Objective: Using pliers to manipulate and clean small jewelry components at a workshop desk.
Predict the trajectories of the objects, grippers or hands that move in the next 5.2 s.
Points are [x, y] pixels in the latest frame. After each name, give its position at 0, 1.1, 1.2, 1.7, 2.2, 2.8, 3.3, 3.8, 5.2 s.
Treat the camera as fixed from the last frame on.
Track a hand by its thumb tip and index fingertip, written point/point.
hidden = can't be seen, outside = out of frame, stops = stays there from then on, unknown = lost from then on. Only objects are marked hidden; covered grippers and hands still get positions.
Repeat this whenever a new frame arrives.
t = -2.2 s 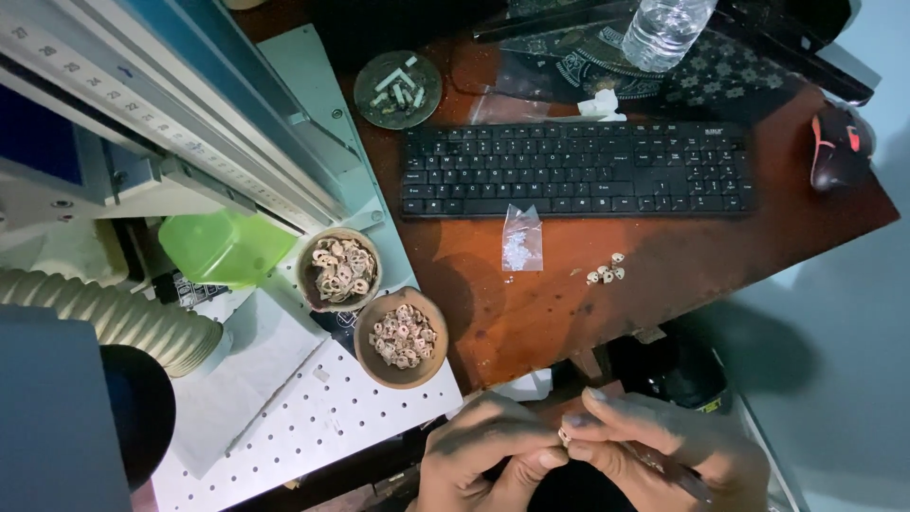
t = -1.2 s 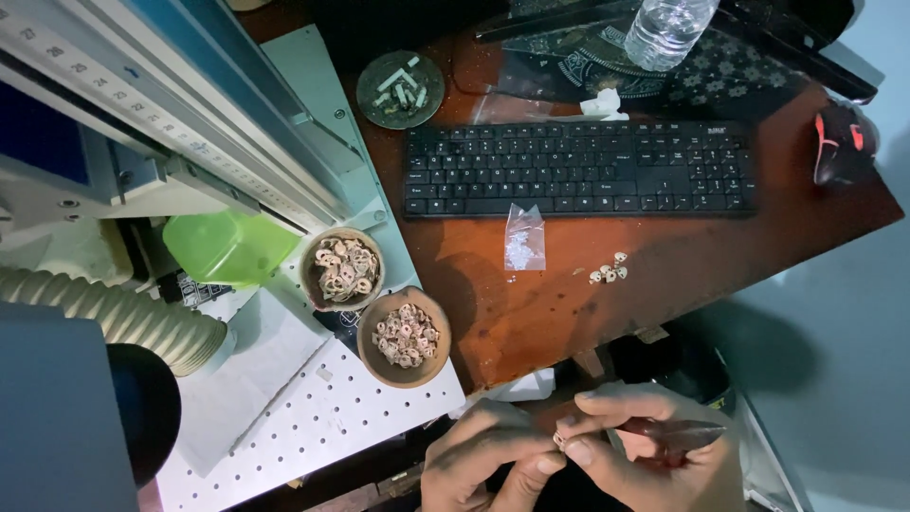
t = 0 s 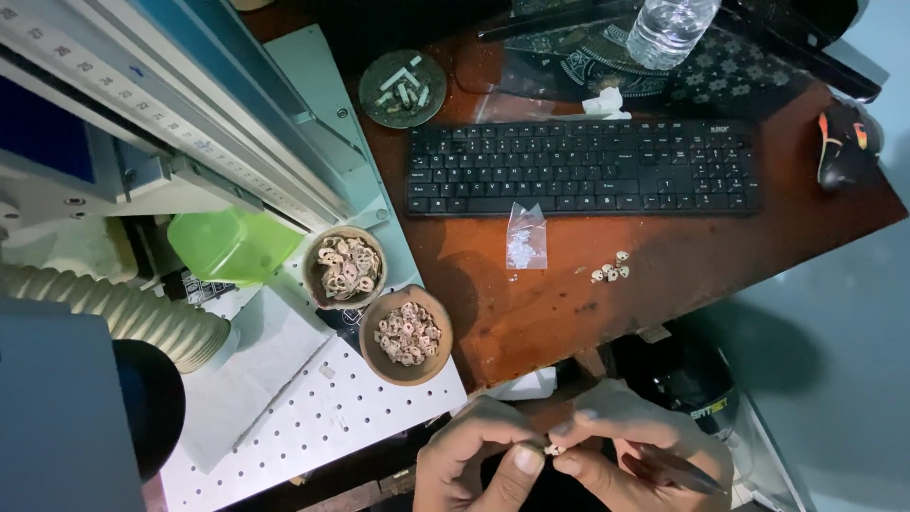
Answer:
red-handled needle-nose pliers: [673, 468] [654, 487] [657, 476] [617, 456] [611, 452] [615, 459] [611, 459] [608, 452] [620, 469]
small heart-shaped metal jewelry piece: [553, 448] [537, 446] [533, 442] [527, 454] [525, 470] [521, 482] [521, 473] [517, 464] [531, 489]
left hand: [536, 440]/[543, 444] [519, 431]/[535, 431] [516, 428]/[528, 426] [507, 436]/[517, 435] [508, 452]/[520, 451] [512, 463]/[519, 458] [511, 453]/[515, 453] [505, 440]/[512, 446] [523, 462]/[532, 468]
right hand: [576, 456]/[568, 424] [552, 472]/[555, 427] [595, 476]/[591, 415] [613, 464]/[642, 479] [599, 462]/[645, 471] [592, 473]/[643, 485] [585, 462]/[637, 485] [579, 459]/[629, 469] [598, 482]/[662, 492]

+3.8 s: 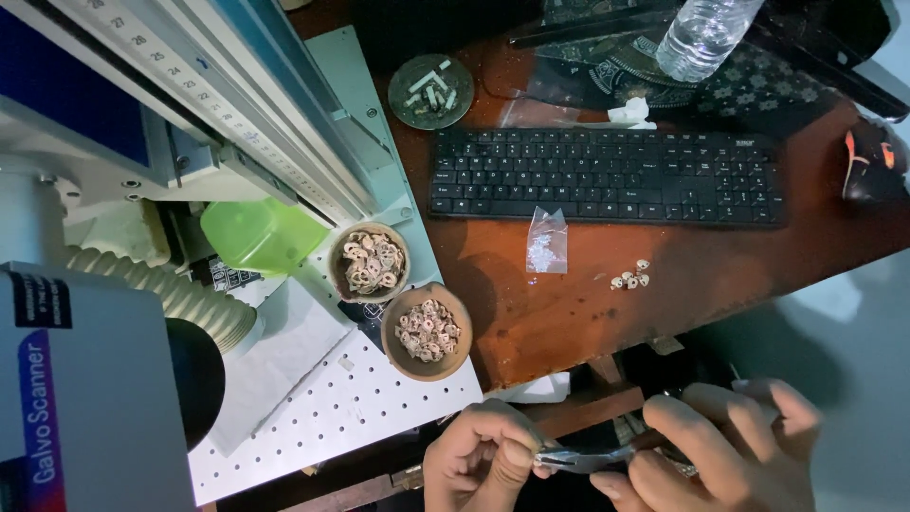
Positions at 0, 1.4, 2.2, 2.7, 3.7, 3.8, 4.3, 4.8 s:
red-handled needle-nose pliers: [628, 454] [638, 472] [617, 469] [601, 476] [652, 460] [646, 445] [612, 435] [616, 438]
small heart-shaped metal jewelry piece: [539, 459] [553, 484] [528, 464] [517, 479] [530, 469] [538, 473] [547, 475] [553, 482]
left hand: [527, 435]/[533, 442] [546, 457]/[554, 464] [511, 456]/[507, 459] [506, 476]/[498, 471] [510, 448]/[524, 453] [519, 452]/[530, 456] [543, 448]/[540, 474] [560, 467]/[543, 485]
right hand: [599, 459]/[649, 471] [616, 484]/[680, 497] [599, 469]/[645, 487] [602, 479]/[626, 472] [606, 484]/[583, 458] [589, 479]/[567, 466] [545, 482]/outside [554, 475]/[581, 498]

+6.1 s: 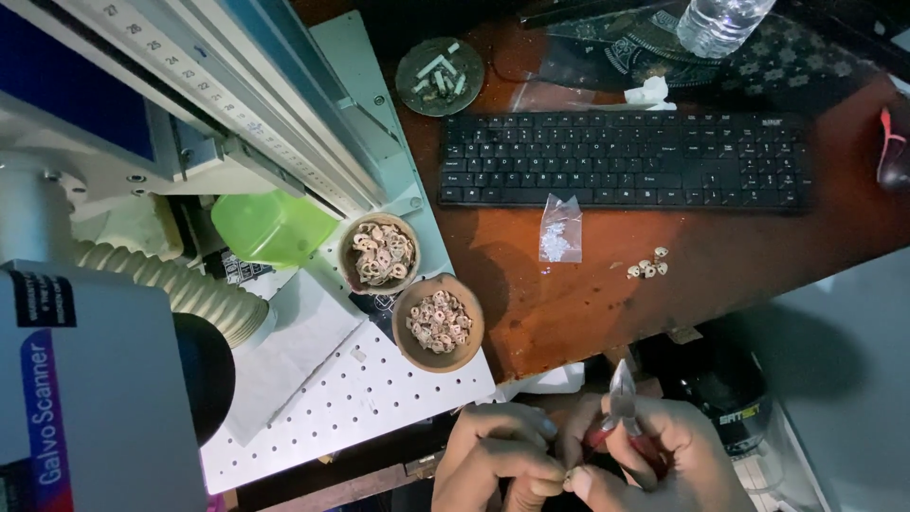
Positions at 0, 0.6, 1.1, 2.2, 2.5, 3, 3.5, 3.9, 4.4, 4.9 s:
red-handled needle-nose pliers: [621, 417] [625, 453] [639, 428] [635, 446] [638, 462] [631, 452] [614, 406] [617, 458] [626, 458] [632, 459]
small heart-shaped metal jewelry piece: [569, 481] [567, 477] [566, 473] [559, 472] [557, 471] [556, 459] [548, 456] [527, 443] [543, 459] [552, 464]
left hand: [551, 448]/[565, 480] [589, 444]/[581, 485] [547, 456]/[555, 461] [553, 461]/[556, 468] [548, 465]/[551, 470] [540, 453]/[549, 461] [542, 465]/[536, 466] [525, 445]/[517, 457] [543, 461]/[525, 472] [555, 466]/[538, 476]
right hand: [576, 471]/[619, 469] [595, 450]/[574, 464] [573, 471]/[627, 483] [563, 463]/[569, 467] [566, 467]/[566, 466] [564, 455]/[564, 459] [561, 440]/[558, 447] [600, 462]/[630, 477] [612, 462]/[644, 487] [621, 469]/[661, 480]

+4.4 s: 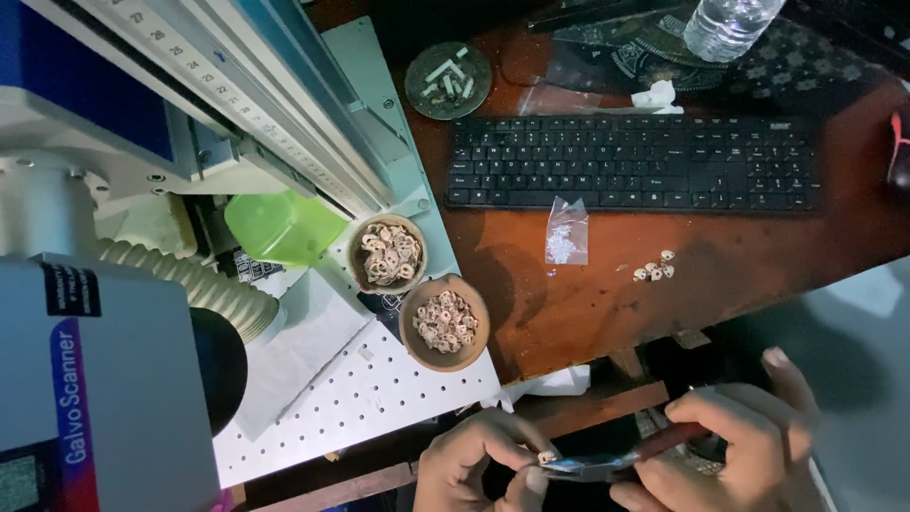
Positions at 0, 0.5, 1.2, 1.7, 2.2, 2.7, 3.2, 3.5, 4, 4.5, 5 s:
red-handled needle-nose pliers: [628, 458] [635, 460] [646, 482] [655, 490] [786, 418] [708, 382] [784, 406] [766, 417] [710, 407] [728, 441] [687, 420]
small heart-shaped metal jewelry piece: [546, 457] [555, 462] [564, 482] [571, 500] [656, 450] [642, 463] [647, 431] [643, 438] [623, 406] [621, 396] [629, 379]
left hand: [545, 459]/[528, 469] [557, 463]/[540, 473] [572, 489]/[555, 509] [562, 506]/outside [639, 450]/[628, 455] [643, 471]/[640, 472] [639, 469]/[647, 411] [646, 472]/[659, 424] [610, 392]/[623, 392] [596, 384]/[619, 385] [614, 369]/[629, 370]
right hand: [615, 461]/[647, 487] [623, 469]/[664, 481] [631, 481]/[682, 500] [676, 466]/[689, 446] [691, 456]/[721, 465] [651, 446]/[747, 460] [669, 429]/[741, 492] [662, 432]/[728, 494] [689, 433]/[654, 411] [718, 445]/[716, 461] [702, 431]/[681, 449]

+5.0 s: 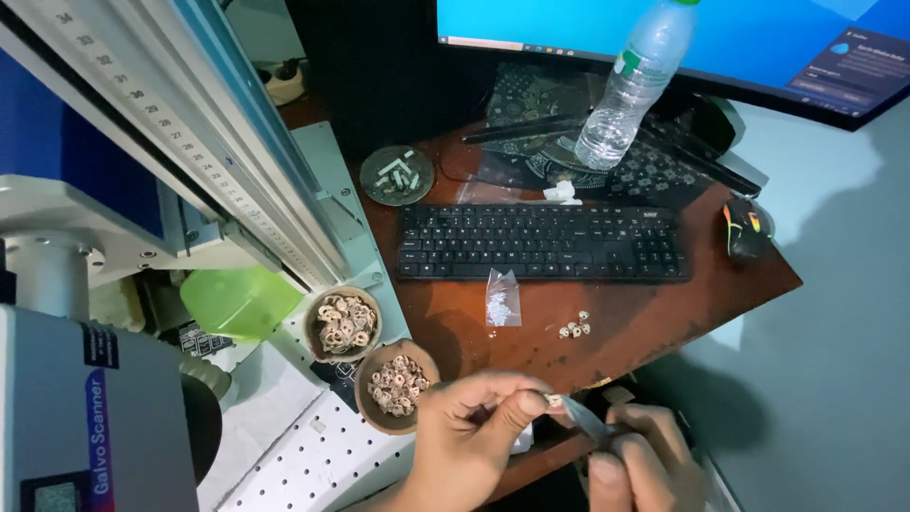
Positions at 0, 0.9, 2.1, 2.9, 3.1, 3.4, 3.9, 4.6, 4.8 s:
red-handled needle-nose pliers: [603, 437] [601, 422] [651, 456] [682, 477] [682, 485] [682, 487] [682, 496] [682, 483] [679, 478]
small heart-shaped metal jewelry piece: [555, 401] [552, 380] [568, 465] [586, 486] [588, 491] [581, 488] [581, 487] [588, 490] [587, 492]
left hand: [543, 393]/[554, 394] [542, 382]/[556, 372] [555, 443]/[570, 452] [578, 481]/[585, 468] [577, 482]/[593, 474] [578, 475]/[585, 474] [575, 473]/[578, 471] [573, 480]/[576, 475] [572, 481]/[577, 476]
right hand: [613, 441]/[603, 464] [597, 438]/[586, 449] [580, 477]/[570, 455] [598, 490]/[631, 503] [581, 489]/[596, 481] [587, 483]/[607, 501] [603, 499]/[602, 476] [611, 496]/[665, 445] [599, 489]/[665, 467]

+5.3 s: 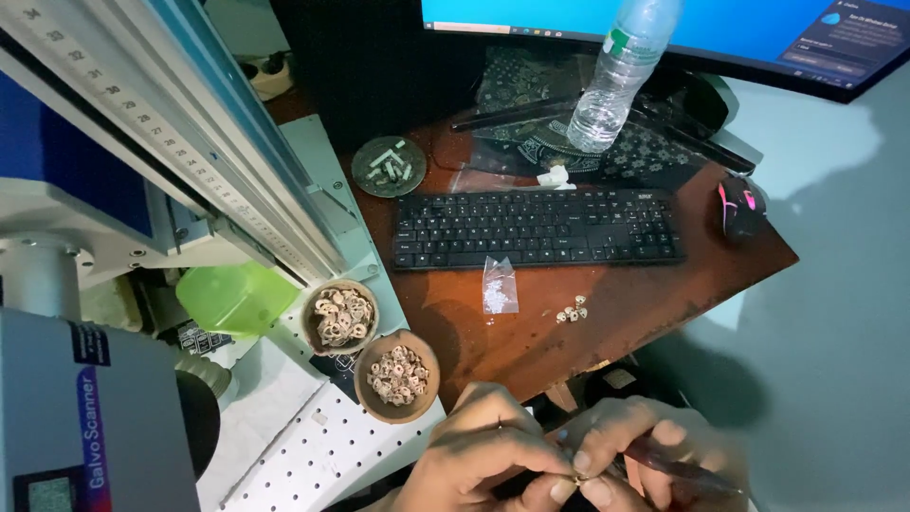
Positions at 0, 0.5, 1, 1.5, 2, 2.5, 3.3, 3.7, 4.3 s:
red-handled needle-nose pliers: [674, 468] [677, 471] [668, 470] [674, 478] [674, 477] [672, 480] [671, 423] [660, 439] [653, 440]
small heart-shaped metal jewelry piece: [577, 479] [580, 483] [576, 478] [580, 485] [581, 487] [578, 488] [581, 449] [566, 431] [571, 443]
left hand: [565, 474]/[573, 466] [566, 476]/[574, 475] [563, 471]/[577, 467] [566, 477]/[577, 473] [568, 481]/[579, 478] [566, 479]/[578, 474] [569, 451]/[575, 438] [557, 426]/[552, 430] [556, 433]/[564, 427]
right hand: [598, 473]/[660, 413] [660, 426]/[595, 462] [600, 476]/[655, 421] [676, 504]/[663, 423] [669, 491]/[661, 427] [655, 489]/[659, 430] [585, 457]/[612, 455] [578, 422]/[590, 446] [581, 445]/[607, 473]

